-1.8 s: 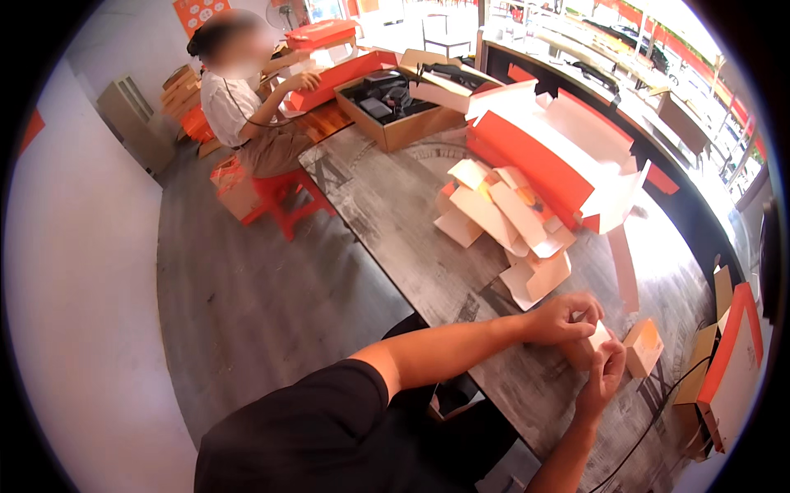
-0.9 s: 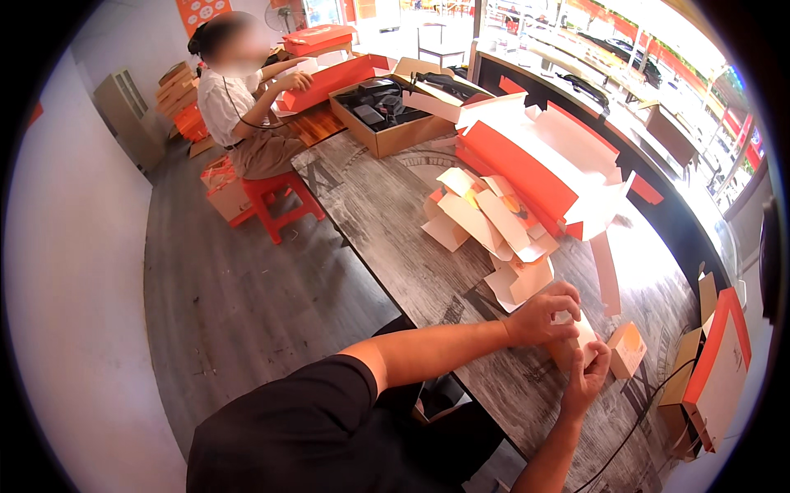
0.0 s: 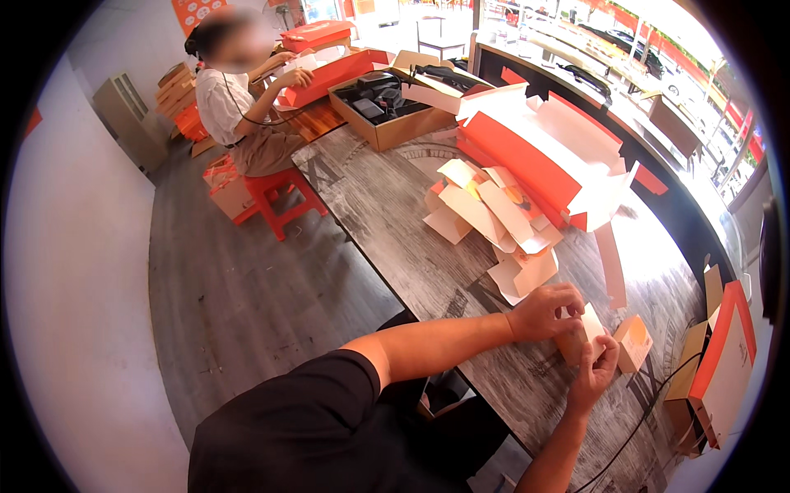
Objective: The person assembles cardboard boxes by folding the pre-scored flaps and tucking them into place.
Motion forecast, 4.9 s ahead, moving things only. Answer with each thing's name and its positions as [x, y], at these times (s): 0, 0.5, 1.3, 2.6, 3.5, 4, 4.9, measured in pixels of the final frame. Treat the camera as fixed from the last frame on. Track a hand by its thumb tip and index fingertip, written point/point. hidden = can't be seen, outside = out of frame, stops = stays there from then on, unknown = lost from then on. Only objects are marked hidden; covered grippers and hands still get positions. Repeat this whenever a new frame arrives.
left hand: [577, 323]/[577, 314] [578, 326]/[575, 315] [573, 352]/[596, 298] [573, 358]/[601, 309] [572, 357]/[589, 318] [573, 358]/[588, 320] [576, 359]/[592, 315]
right hand: [590, 346]/[598, 339] [583, 348]/[596, 341] [575, 344]/[597, 338] [569, 349]/[595, 333] [589, 351]/[606, 331] [599, 354]/[605, 333] [599, 352]/[616, 325]

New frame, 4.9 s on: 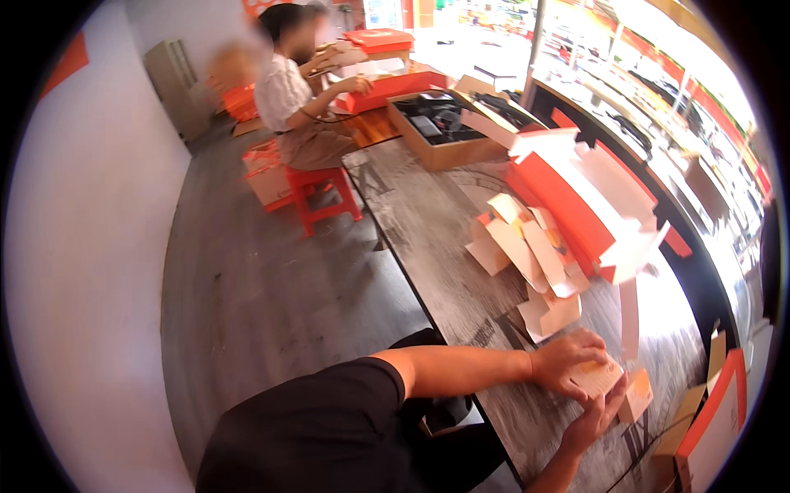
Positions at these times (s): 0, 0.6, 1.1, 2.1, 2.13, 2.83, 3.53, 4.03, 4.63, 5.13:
small cream carton with yellow circle: [596, 376] [606, 384] [590, 389] [594, 365] [594, 365] [643, 376] [663, 370] stops
small cream carton with orange printed panel: [548, 251] [548, 251] [548, 251] [548, 251] [548, 251] [548, 251] [548, 251] [548, 251] [550, 250] [632, 352]
left hand: [581, 400]/[604, 361] [587, 396]/[612, 347] [578, 405]/[610, 354] [584, 383]/[608, 328] [584, 379]/[606, 325] [578, 393]/[595, 370] [586, 354]/[595, 339] [531, 266]/[560, 243] [537, 245]/[553, 233] [615, 371]/[634, 347]
right hand: [604, 397]/[623, 374] [623, 405]/[629, 386] [618, 395]/[616, 379] [573, 395]/[619, 365] [576, 392]/[621, 365] [623, 381]/[656, 391] [650, 389]/[676, 383] [633, 373]/[662, 365] [630, 373]/[659, 364] [623, 371]/[652, 359]

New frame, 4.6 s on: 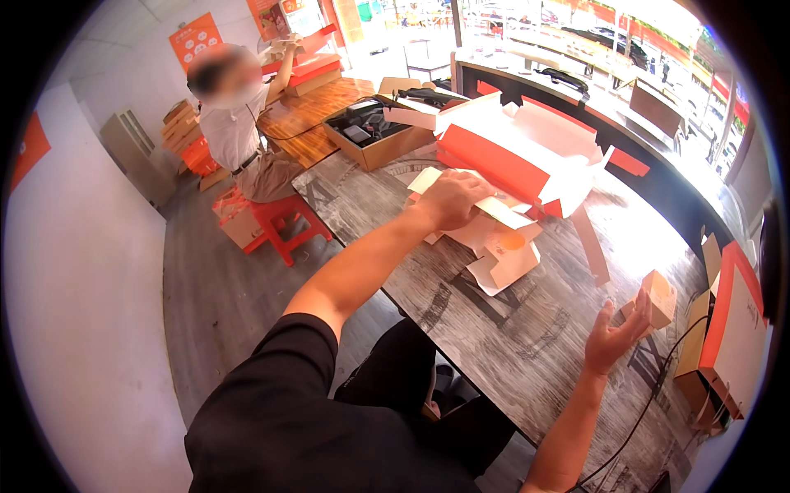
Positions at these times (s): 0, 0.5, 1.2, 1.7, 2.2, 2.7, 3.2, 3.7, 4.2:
small cream carton with orange printed panel: [494, 207] [599, 279] [595, 293] [583, 307] stops
left hand: [480, 206]/[493, 191] [586, 303]/[601, 273] [580, 289]/[589, 265] [579, 284]/[577, 290] [580, 281]/[582, 281] [579, 283]/[588, 285] [566, 262]/[580, 260] [576, 278]/[585, 259] [574, 278]/[583, 258]
right hand: [613, 307]/[642, 289] [601, 304]/[632, 285] [593, 309]/[617, 291] [600, 310]/[600, 302] [603, 307]/[599, 302] [603, 308]/[599, 301] [618, 310]/[595, 292] [617, 316]/[601, 292] [605, 303]/[615, 286]

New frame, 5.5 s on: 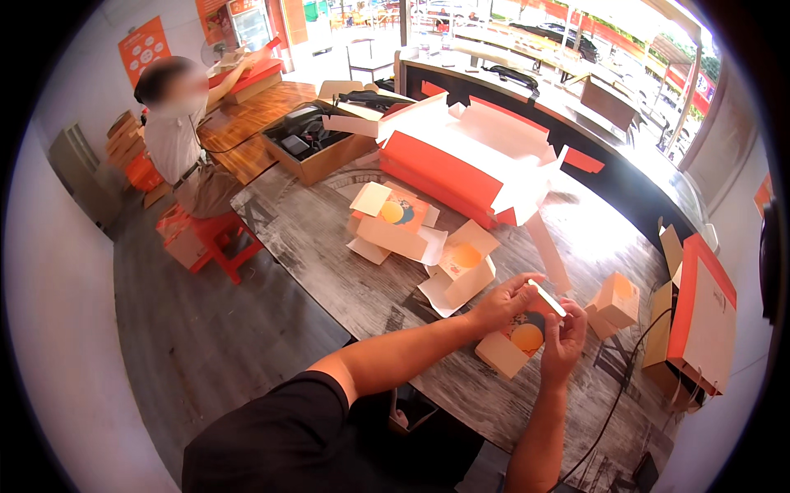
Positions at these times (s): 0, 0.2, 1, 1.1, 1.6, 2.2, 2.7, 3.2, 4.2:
small cream carton with orange printed panel: [521, 333] [521, 334] [514, 334] [521, 337] [517, 337] [513, 340] [524, 344] [547, 338] [540, 309]
left hand: [535, 289]/[544, 279] [536, 292]/[544, 283] [533, 302]/[535, 284] [534, 303]/[536, 286] [530, 299]/[535, 285] [524, 295]/[536, 291] [534, 303]/[542, 304] [529, 335]/[557, 292] [538, 311]/[540, 267]
right hand: [553, 316]/[562, 306] [555, 317]/[560, 311] [556, 313]/[557, 314] [557, 315]/[558, 315] [553, 316]/[554, 316] [546, 316]/[547, 316] [562, 313]/[556, 316] [569, 314]/[561, 312] [556, 317]/[570, 294]

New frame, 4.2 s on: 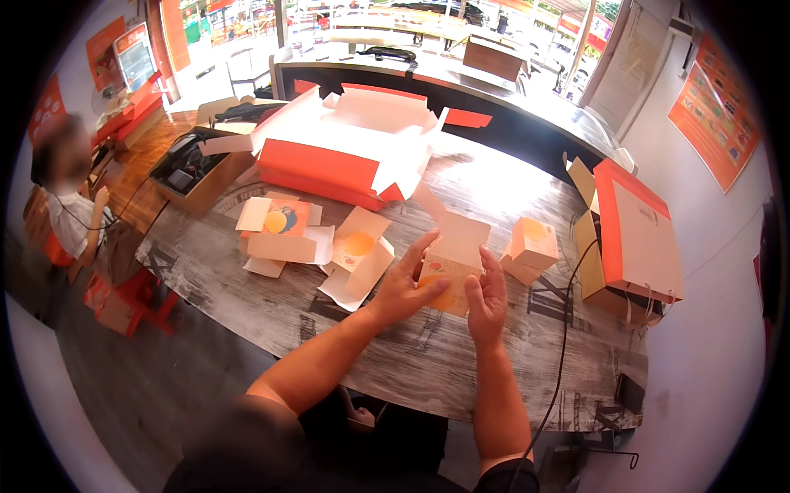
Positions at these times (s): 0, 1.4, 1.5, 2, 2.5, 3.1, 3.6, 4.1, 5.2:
small cream carton with orange printed panel: [449, 276] [437, 286] [437, 286] [437, 288] [440, 286] [446, 288] [444, 294] [456, 293] [446, 279]
left hand: [447, 279]/[437, 235] [426, 266]/[434, 249] [426, 269]/[434, 252] [427, 274]/[436, 255] [430, 270]/[436, 251] [441, 280]/[440, 249] [439, 278]/[438, 259] [451, 318]/[448, 245] [434, 281]/[436, 238]
right hand: [469, 279]/[478, 252] [447, 284]/[458, 269] [449, 283]/[457, 272] [455, 280]/[458, 275] [450, 282]/[456, 273] [465, 274]/[463, 265] [461, 276]/[455, 268] [477, 270]/[467, 266] [446, 302]/[465, 254]

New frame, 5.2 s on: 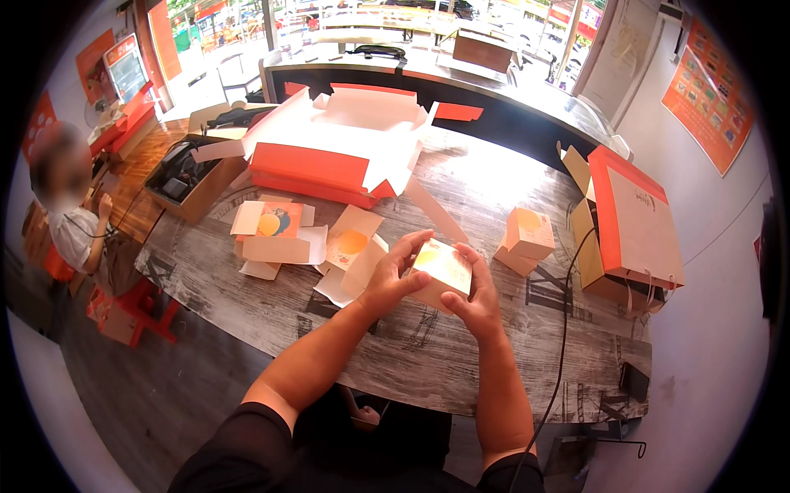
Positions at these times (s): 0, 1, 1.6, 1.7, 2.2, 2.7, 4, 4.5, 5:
small cream carton with orange printed panel: [441, 274] [445, 266] [429, 274] [429, 275] [425, 271] [427, 272] [501, 247] [518, 249] [514, 249]
left hand: [428, 276]/[429, 233] [427, 275]/[428, 225] [406, 253]/[423, 245] [406, 252]/[424, 246] [400, 251]/[416, 246] [406, 252]/[416, 244] [412, 246]/[418, 236] [414, 245]/[413, 235] [332, 263]/[336, 202]
right hand: [441, 296]/[458, 248] [428, 308]/[466, 244] [468, 266]/[465, 244] [464, 267]/[462, 247] [433, 285]/[457, 241] [424, 289]/[455, 241] [523, 253]/[515, 256] [532, 256]/[538, 263] [527, 258]/[540, 249]

